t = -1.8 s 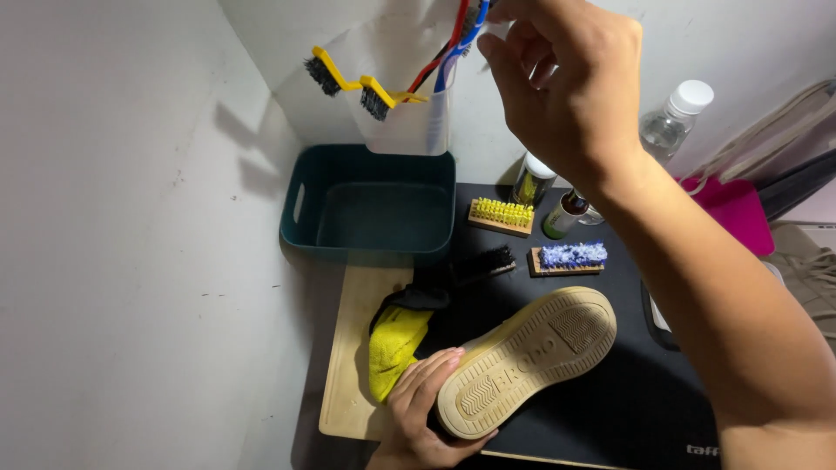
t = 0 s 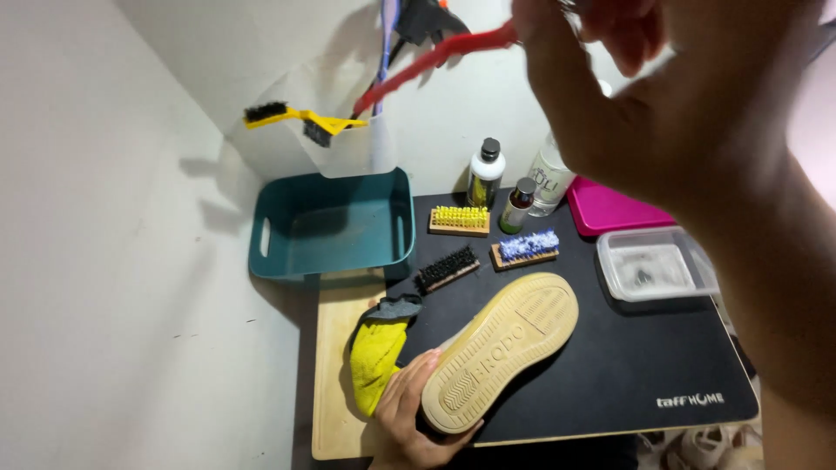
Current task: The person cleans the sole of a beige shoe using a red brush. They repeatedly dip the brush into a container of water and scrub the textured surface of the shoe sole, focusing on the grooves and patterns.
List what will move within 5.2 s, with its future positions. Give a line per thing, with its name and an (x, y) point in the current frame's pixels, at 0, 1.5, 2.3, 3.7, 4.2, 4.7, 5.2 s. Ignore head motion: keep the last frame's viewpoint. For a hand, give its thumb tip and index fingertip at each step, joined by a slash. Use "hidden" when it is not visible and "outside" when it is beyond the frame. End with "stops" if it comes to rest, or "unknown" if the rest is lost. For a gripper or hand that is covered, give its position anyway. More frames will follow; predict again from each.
beige shoe with tan sole: (499, 352) (508, 344) (510, 333) (492, 325) stops
red long-handled brush: (457, 46) (671, 277) (653, 314) (550, 330) (536, 385) (540, 410) (531, 410)
left hand: (483, 418)/(432, 356) (494, 410)/(444, 349) (506, 395)/(449, 345) (483, 395)/(442, 356) (475, 388)/(442, 356) (464, 388)/(446, 360) (468, 399)/(448, 361)
right hand: (530, 6)/(622, 57) (711, 284)/(678, 263) (661, 301)/(664, 324) (509, 311)/(538, 343) (542, 394)/(516, 351) (557, 400)/(502, 374) (543, 401)/(500, 374)

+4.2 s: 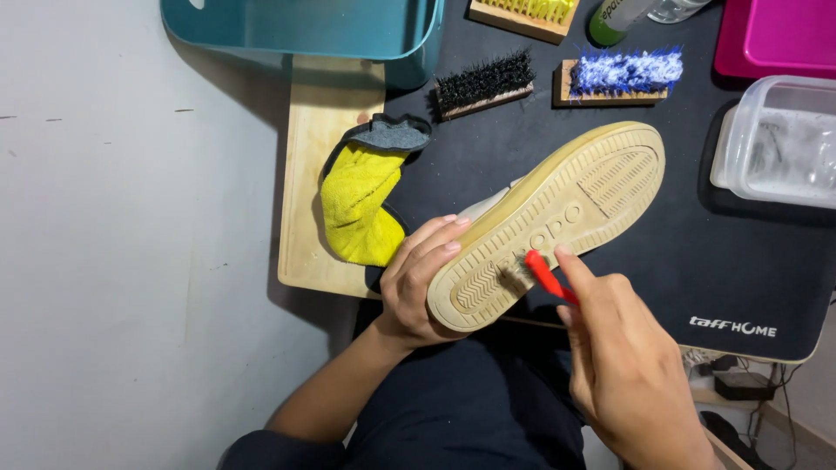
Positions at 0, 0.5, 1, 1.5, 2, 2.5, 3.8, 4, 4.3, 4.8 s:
beige shoe with tan sole: (545, 225) (548, 223) (548, 226) (549, 226) (548, 227) (551, 228) stops
red long-handled brush: (570, 296) (566, 331) (553, 329) (556, 335) (569, 339) (571, 333) (573, 337) (578, 349) (564, 334) (561, 343)
left hand: (489, 302)/(453, 249) (474, 299)/(458, 253) (475, 316)/(460, 253) (471, 316)/(461, 256) (472, 316)/(461, 257) (475, 325)/(461, 258) (485, 322)/(465, 260) (485, 329)/(467, 261) (486, 316)/(465, 258) (485, 315)/(462, 256)
right hand: (578, 318)/(563, 258) (599, 339)/(533, 287) (582, 339)/(529, 287) (583, 340)/(531, 297) (604, 351)/(540, 303) (593, 331)/(538, 293) (594, 343)/(541, 294) (606, 351)/(547, 306) (588, 340)/(534, 296) (587, 343)/(531, 301)

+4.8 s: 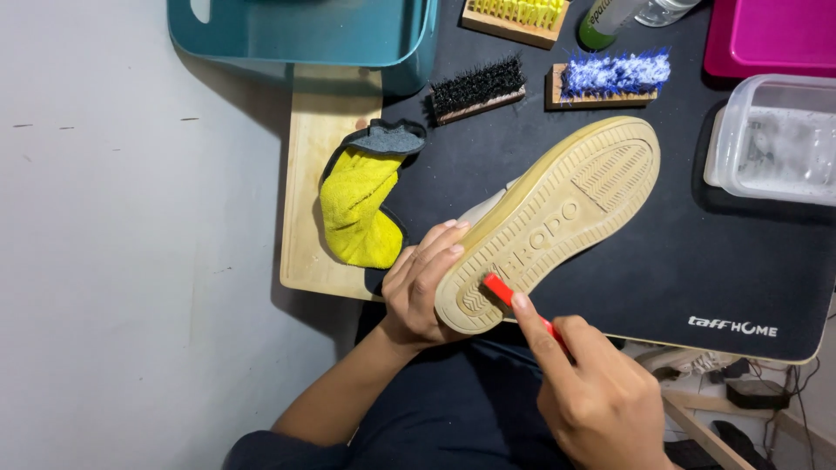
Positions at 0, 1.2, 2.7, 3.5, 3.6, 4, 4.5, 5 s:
red long-handled brush: (554, 334) (551, 328) (549, 318) (572, 332) (559, 324) (546, 334) (552, 333) (561, 330)
right hand: (579, 334)/(524, 294) (572, 325)/(517, 293) (579, 332)/(519, 283) (608, 343)/(531, 293) (591, 332)/(518, 282) (580, 347)/(512, 291) (585, 351)/(519, 284) (595, 341)/(526, 279)

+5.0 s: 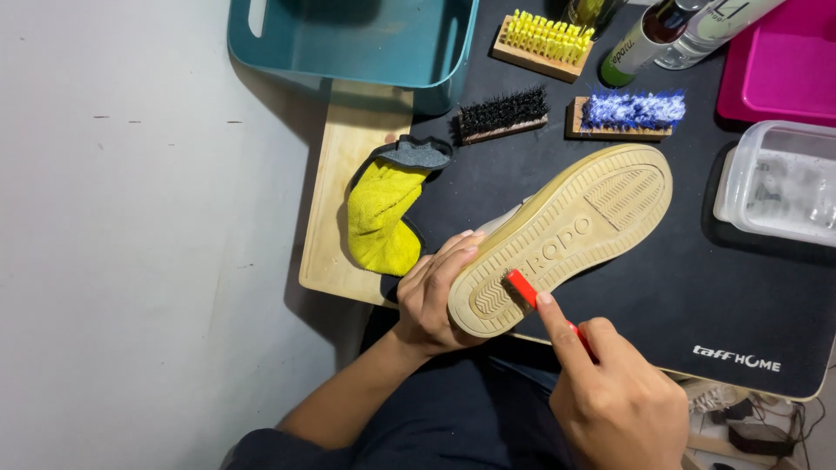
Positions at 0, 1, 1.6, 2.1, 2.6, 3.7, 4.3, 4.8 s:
beige shoe with tan sole: (560, 240) (561, 234) (563, 233) (566, 232) (566, 237) (563, 233) (552, 226) (552, 223)
red long-handled brush: (577, 336) (607, 303) (598, 265) (611, 259) (621, 266) (638, 254) (652, 183) (645, 183)
left hand: (503, 309)/(470, 245) (504, 319)/(471, 248) (511, 312)/(471, 242) (512, 313)/(474, 242) (512, 316)/(476, 246) (490, 322)/(485, 253) (486, 305)/(482, 249) (488, 305)/(484, 249)
right hand: (610, 348)/(546, 284) (625, 316)/(569, 255) (615, 290)/(569, 231) (620, 286)/(578, 225) (626, 290)/(587, 227) (574, 221)/(613, 269) (582, 170)/(616, 208) (568, 175)/(601, 212)

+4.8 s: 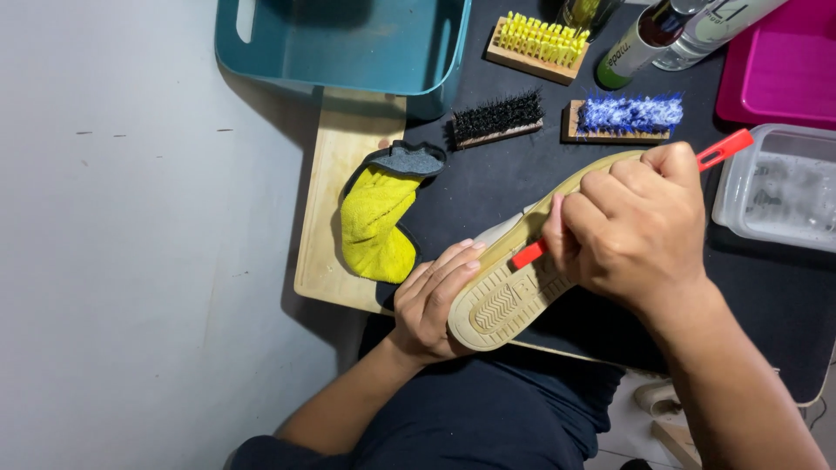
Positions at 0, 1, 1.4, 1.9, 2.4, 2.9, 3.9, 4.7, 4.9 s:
beige shoe with tan sole: (538, 240) (556, 255) (557, 255) (556, 254) (555, 255) (550, 259) (536, 260) (527, 254) (527, 255)
red long-handled brush: (630, 200) (712, 157) outside (834, 200) (811, 210) outside (559, 351) (550, 343) (561, 352)
left hand: (476, 324)/(472, 266) (491, 325)/(469, 266) (489, 323)/(465, 265) (511, 331)/(466, 263) (507, 327)/(465, 263) (519, 342)/(463, 265) (477, 355)/(502, 233) (470, 348)/(496, 236) (471, 349)/(497, 238)
right hand: (553, 192)/(587, 228) (637, 137)/(660, 187) outside outside/(831, 195) (833, 215)/(817, 199) outside (557, 334)/(513, 305) (577, 332)/(511, 303) (588, 346)/(522, 312)

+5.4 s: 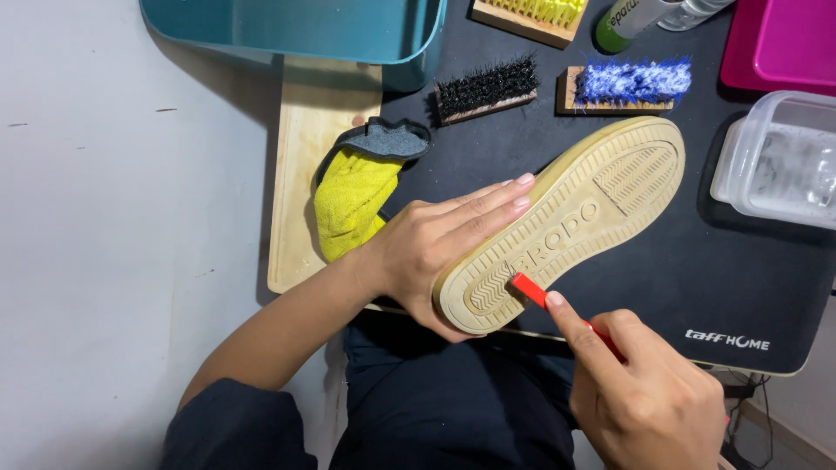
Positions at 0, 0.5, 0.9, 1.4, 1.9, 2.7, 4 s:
red long-handled brush: (601, 338) (593, 330) (604, 340) (603, 339) (592, 332) (593, 344) (574, 342)
right hand: (630, 334)/(555, 290) (619, 323)/(545, 289) (641, 337)/(564, 299) (634, 338)/(561, 293) (626, 327)/(548, 287) (622, 337)/(551, 299) (600, 344)/(536, 305)

